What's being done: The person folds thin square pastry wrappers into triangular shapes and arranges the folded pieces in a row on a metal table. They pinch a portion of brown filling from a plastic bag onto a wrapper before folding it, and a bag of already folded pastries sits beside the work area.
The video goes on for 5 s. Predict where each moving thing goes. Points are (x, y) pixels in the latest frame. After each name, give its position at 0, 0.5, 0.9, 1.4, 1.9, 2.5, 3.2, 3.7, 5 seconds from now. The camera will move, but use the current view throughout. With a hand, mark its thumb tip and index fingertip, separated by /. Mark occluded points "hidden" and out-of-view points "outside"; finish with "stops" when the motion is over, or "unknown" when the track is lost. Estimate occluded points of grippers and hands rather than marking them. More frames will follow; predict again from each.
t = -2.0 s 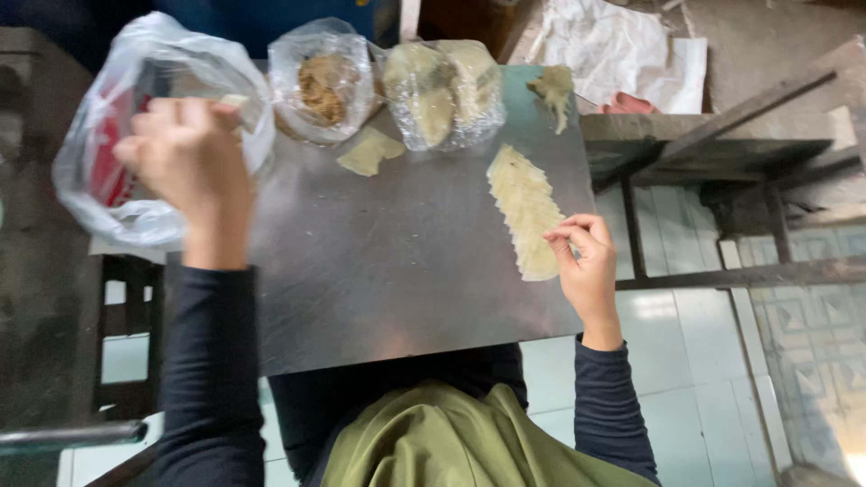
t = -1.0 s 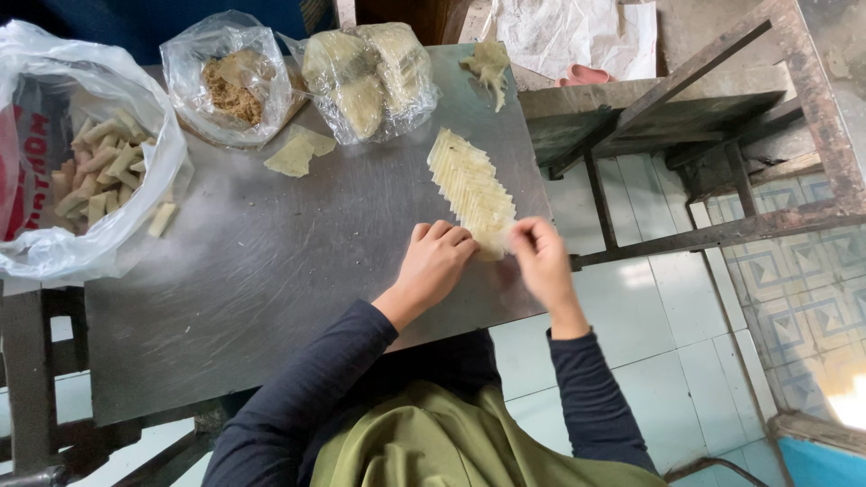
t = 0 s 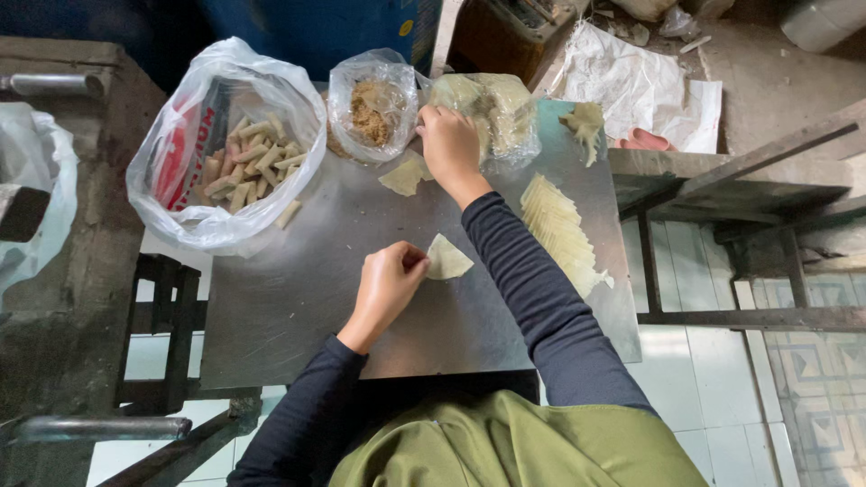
small metal spoon: hidden hidden (385, 118) (425, 152) (462, 260) (468, 266) hidden hidden hidden
portion of brown filling: hidden hidden hidden (404, 144) (439, 258) (440, 262) (446, 266) (449, 266) hidden
right hand: (417, 127)/(421, 116) (400, 124)/(398, 119) (395, 120)/(393, 116) (460, 169)/(451, 162) (489, 270)/(480, 258) (517, 284)/(495, 268) (411, 151)/(421, 119) (470, 266)/(476, 261) (446, 254)/(450, 250)

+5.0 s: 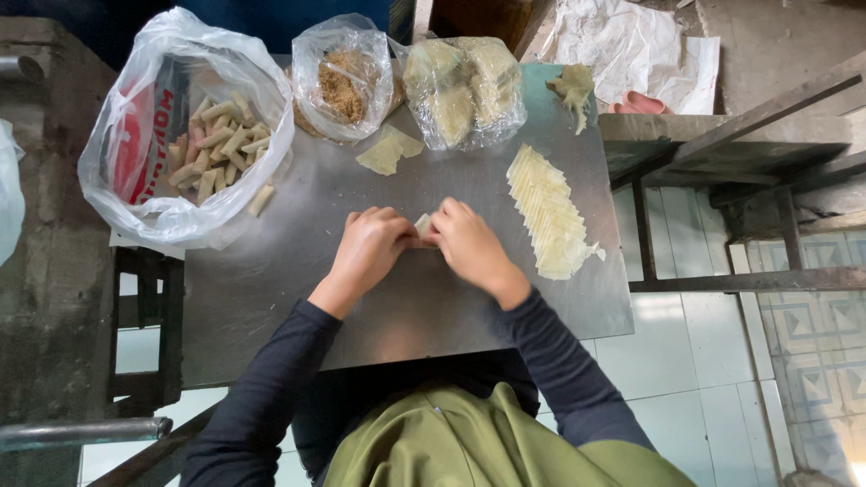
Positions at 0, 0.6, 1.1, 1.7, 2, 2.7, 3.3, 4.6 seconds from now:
thin pastry wrapper for a roll: (424, 230) (426, 232) (427, 227) (418, 206) (264, 111) hidden hidden hidden
pastry wrapper with ragged tail: (563, 258) (563, 258) (563, 258) (563, 258) (563, 258) (589, 255) (601, 242) (386, 246)
left hand: (412, 244)/(409, 239) (416, 244)/(414, 238) (413, 234)/(415, 232) (433, 203)/(422, 195) (267, 118)/(249, 139) (542, 273)/(550, 267) (542, 268)/(553, 260) (500, 255)/(512, 243)
right hand: (429, 235)/(433, 231) (431, 248)/(437, 237) (433, 243)/(436, 234) (480, 177)/(491, 175) (577, 229)/(580, 225) (553, 278)/(562, 266) (620, 219)/(616, 217) (549, 271)/(551, 264)

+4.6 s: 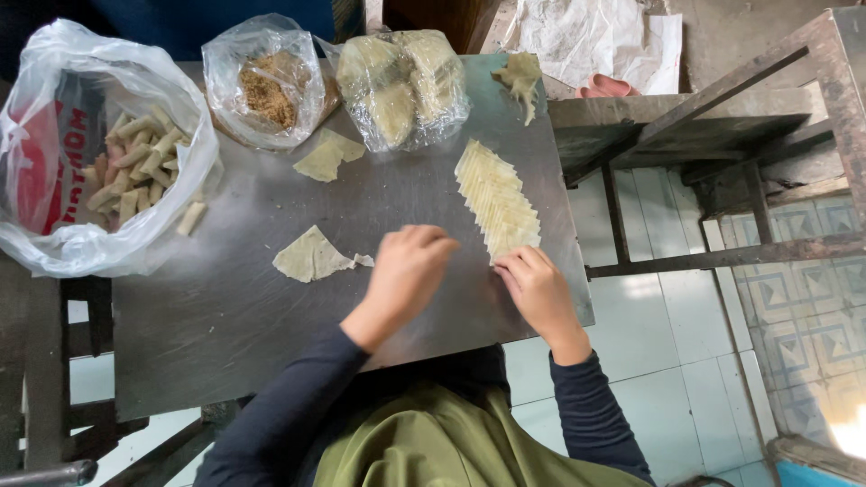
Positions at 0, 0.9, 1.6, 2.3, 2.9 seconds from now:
thin triangular pastry wrapper: (511, 248) (546, 220) (399, 244) (397, 252) (397, 252)
torn pastry wrapper scrap: (322, 160) (322, 160) (325, 161) (369, 194) (383, 226)
left hand: (443, 259)/(454, 245) (487, 258)/(501, 245) (311, 174)/(302, 166) (361, 206)/(347, 184) (379, 235)/(380, 230)
right hand: (499, 271)/(499, 263) (566, 206)/(561, 206) (397, 244)/(398, 232) (382, 212)/(389, 176) (388, 232)/(389, 227)

